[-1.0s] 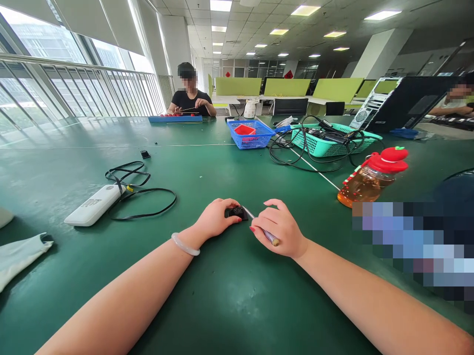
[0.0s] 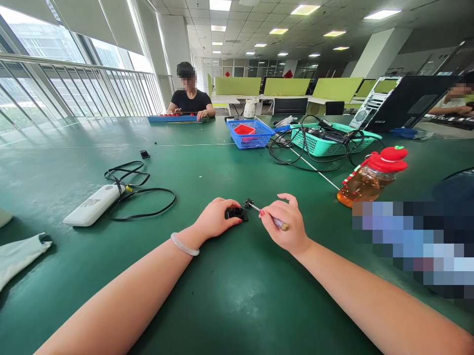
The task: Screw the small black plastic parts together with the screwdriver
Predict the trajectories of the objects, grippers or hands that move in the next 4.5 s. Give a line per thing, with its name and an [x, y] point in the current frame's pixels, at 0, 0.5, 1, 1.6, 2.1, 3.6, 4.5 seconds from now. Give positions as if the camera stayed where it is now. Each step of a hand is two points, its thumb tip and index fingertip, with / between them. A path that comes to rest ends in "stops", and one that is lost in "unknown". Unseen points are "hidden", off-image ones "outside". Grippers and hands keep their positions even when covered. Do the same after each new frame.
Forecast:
slim silver screwdriver: [270, 217] [267, 210] [269, 213] [259, 228] [264, 217] [278, 204] [275, 205]
black plastic housing: [236, 213] [235, 214] [236, 215] [237, 217] [236, 213] [228, 217] [97, 259]
left hand: [241, 220]/[242, 209] [239, 223]/[241, 209] [242, 226]/[242, 209] [244, 229]/[245, 213] [241, 219]/[243, 207] [251, 222]/[254, 216] [106, 255]/[118, 248]
right hand: [263, 211]/[263, 221] [263, 199]/[260, 213] [264, 202]/[265, 220] [253, 226]/[254, 235] [255, 216]/[255, 224] [279, 191]/[274, 207] [276, 193]/[271, 208]

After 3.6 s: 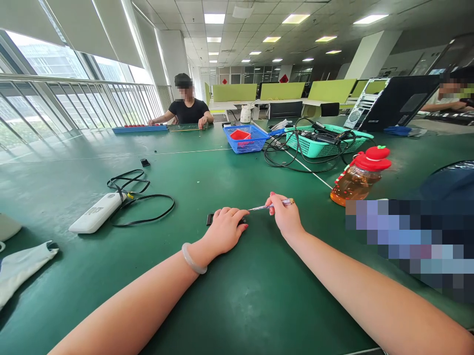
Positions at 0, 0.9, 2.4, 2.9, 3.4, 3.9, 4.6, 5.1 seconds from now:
slim silver screwdriver: [271, 205] [269, 206] [266, 208] [266, 208] [266, 208] [266, 207] [255, 230] [252, 233]
black plastic housing: [224, 219] [102, 262] [89, 271] [99, 267] [106, 264] [223, 222] [232, 213] [232, 213]
left hand: [246, 224]/[250, 218] [110, 259]/[121, 252] unknown
right hand: [271, 193]/[267, 208] [268, 194]/[265, 209] [265, 198]/[264, 212] [265, 199]/[264, 212] [265, 198]/[264, 212] [265, 197]/[263, 213] [247, 226]/[249, 236] [244, 230]/[248, 237]

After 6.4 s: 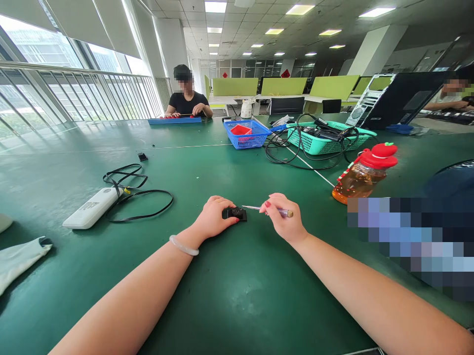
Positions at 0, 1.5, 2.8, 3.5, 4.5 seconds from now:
slim silver screwdriver: [267, 210] [261, 197] [264, 197] [262, 196] [242, 187]
right hand: [265, 202]/[262, 215] [269, 189]/[266, 192] [270, 188]/[274, 181] [265, 190]/[268, 178] [240, 163]/[237, 163]

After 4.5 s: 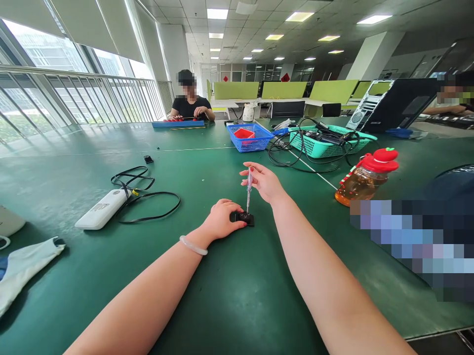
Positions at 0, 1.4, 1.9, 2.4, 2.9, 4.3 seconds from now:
slim silver screwdriver: [249, 189] [257, 198] [256, 198] [249, 191] stops
black plastic housing: [241, 218] [244, 223] [242, 223] [233, 211] stops
left hand: [246, 225]/[244, 214] [245, 230]/[246, 219] [245, 230]/[245, 219] [235, 216]/[234, 208] stops
right hand: [247, 166]/[244, 166] [261, 178]/[260, 175] [260, 178]/[259, 176] [258, 179]/[259, 175] [261, 176]/[263, 172] [254, 173]/[255, 164]

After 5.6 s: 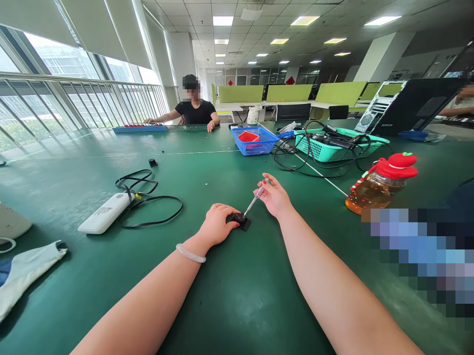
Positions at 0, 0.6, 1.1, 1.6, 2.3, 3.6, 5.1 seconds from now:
slim silver screwdriver: [256, 196] [256, 196] [254, 194] [242, 190] [247, 190] [251, 195] [251, 195]
right hand: [262, 180]/[264, 175] [263, 181]/[264, 176] [262, 180]/[261, 174] [239, 177]/[234, 169] [247, 173]/[246, 165] [257, 182]/[258, 177] [256, 181]/[259, 180]

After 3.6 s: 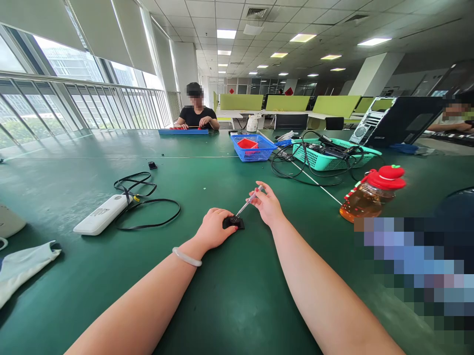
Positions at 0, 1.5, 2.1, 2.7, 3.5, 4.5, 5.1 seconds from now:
slim silver screwdriver: [249, 201] [249, 201] [246, 206] [243, 202] [244, 199] [235, 201] [236, 206]
right hand: [255, 189]/[256, 183] [254, 188]/[257, 186] [249, 191]/[249, 186] [239, 190]/[241, 184] [240, 189]/[239, 183] [229, 199]/[228, 194] [241, 204]/[232, 207]

